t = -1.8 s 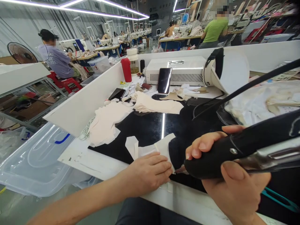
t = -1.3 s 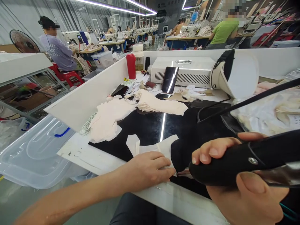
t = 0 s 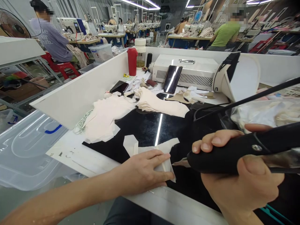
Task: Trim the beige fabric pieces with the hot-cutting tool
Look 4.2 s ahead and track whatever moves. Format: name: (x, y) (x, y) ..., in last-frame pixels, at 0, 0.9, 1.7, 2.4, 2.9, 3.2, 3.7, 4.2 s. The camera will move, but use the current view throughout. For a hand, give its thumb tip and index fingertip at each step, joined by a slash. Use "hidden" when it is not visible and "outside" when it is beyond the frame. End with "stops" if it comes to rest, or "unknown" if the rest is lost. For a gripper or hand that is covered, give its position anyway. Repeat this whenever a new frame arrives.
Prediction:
black hot-cutting tool: (255, 152) (262, 168) (255, 171) (251, 159) (248, 150) (253, 155) (251, 157) (253, 153)
beige fabric piece: (154, 154) (159, 168) (159, 176) (159, 176) (159, 177) (158, 181) stops
left hand: (165, 183)/(172, 176) (177, 182)/(174, 179) (165, 177)/(170, 174) (166, 177)/(172, 174) (166, 179)/(172, 175) (169, 164)/(169, 162) (164, 161)/(166, 164) (162, 164)/(165, 164)
right hand: (233, 146)/(246, 130) (250, 170)/(252, 145) (254, 180)/(253, 148) (219, 150)/(241, 133) (215, 141)/(234, 129) (227, 150)/(240, 133) (225, 151)/(239, 133) (217, 144)/(242, 129)

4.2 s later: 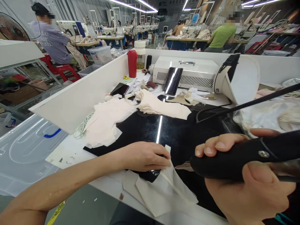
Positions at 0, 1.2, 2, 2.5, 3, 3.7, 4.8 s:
black hot-cutting tool: (260, 156) outside hidden hidden hidden hidden hidden
beige fabric piece: (162, 189) (163, 189) outside (206, 191) (166, 110) (158, 103) (165, 105)
left hand: (166, 169)/(169, 168) (165, 160)/(164, 158) (185, 153)/(161, 148) (177, 138)/(154, 137) (155, 96)/(141, 99) (142, 102)/(143, 104) (149, 105)/(149, 98)
right hand: (228, 151)/(253, 135) (239, 126)/(245, 112) (203, 153)/(170, 145) (175, 140)/(154, 133) (168, 114)/(165, 117) (175, 109)/(170, 110) (160, 120)/(162, 113)

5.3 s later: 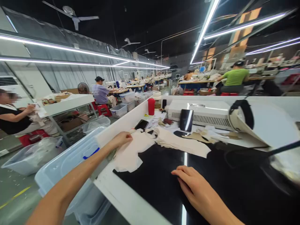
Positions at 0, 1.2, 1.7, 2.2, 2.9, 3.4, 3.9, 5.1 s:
black hot-cutting tool: outside outside outside outside outside outside outside (236, 147)
beige fabric piece: (131, 150) (149, 160) (172, 175) (176, 175) (179, 187) (175, 195) (180, 201) (182, 203)
left hand: (134, 140)/(133, 137) (158, 151)/(152, 149) (177, 166)/(169, 165) (179, 163)/(173, 165) (166, 192)/(156, 192) (186, 199)/(188, 207) (192, 195)/(191, 201) (197, 195)/(194, 194)

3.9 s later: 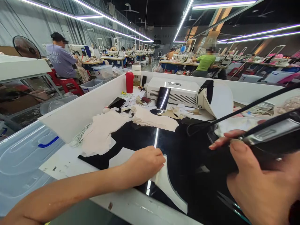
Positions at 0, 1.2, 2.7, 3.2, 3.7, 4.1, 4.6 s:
black hot-cutting tool: (267, 139) (210, 121) stops
left hand: (159, 163)/(158, 168) (163, 161)/(161, 161) (165, 171)/(160, 173) (161, 167)/(163, 174) (162, 168)/(163, 174) (164, 167)/(165, 171) (165, 166)/(166, 172)
right hand: (223, 140)/(253, 130) (193, 126)/(208, 114) (194, 128)/(202, 123) (194, 128)/(204, 117) (193, 126)/(205, 119) (193, 128)/(205, 116) (191, 127)/(204, 116)

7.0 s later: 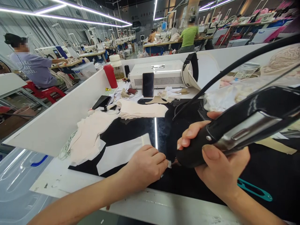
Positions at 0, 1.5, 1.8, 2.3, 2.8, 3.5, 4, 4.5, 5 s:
black hot-cutting tool: (238, 128) (240, 127) (236, 125) (235, 127) (239, 123) (235, 126) (237, 127) (240, 129) (242, 139)
left hand: (166, 162)/(163, 163) (163, 166)/(161, 173) (163, 165)/(160, 175) (163, 169)/(166, 172) (165, 169)/(169, 170) (160, 165)/(162, 168) (155, 168)/(162, 173) (155, 169)/(162, 171) (157, 172)/(160, 175)
right hand: (197, 142)/(211, 118) (200, 140)/(215, 117) (196, 140)/(207, 115) (196, 142)/(208, 117) (199, 136)/(213, 113) (194, 139)/(206, 116) (197, 140)/(208, 116) (198, 141)/(211, 119) (200, 152)/(212, 126)

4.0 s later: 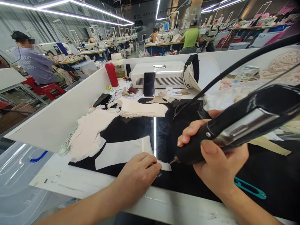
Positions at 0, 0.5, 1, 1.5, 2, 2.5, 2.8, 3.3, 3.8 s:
black hot-cutting tool: (237, 126) (240, 128) (241, 137) (232, 135) (227, 140) (229, 142) (231, 146) (230, 149) (230, 140)
left hand: (154, 166)/(161, 171) (154, 167)/(161, 169) (157, 170)/(159, 172) (154, 173)/(158, 176) (158, 173)/(156, 177) (151, 175)/(155, 175) (152, 177)/(156, 175) (155, 177)/(160, 176) (150, 181)/(158, 179)
right hand: (198, 138)/(209, 115) (199, 138)/(211, 119) (200, 149)/(212, 124) (198, 144)/(215, 122) (194, 148)/(211, 124) (194, 149)/(210, 125) (194, 154)/(215, 130) (196, 155)/(216, 131) (195, 148)/(212, 125)

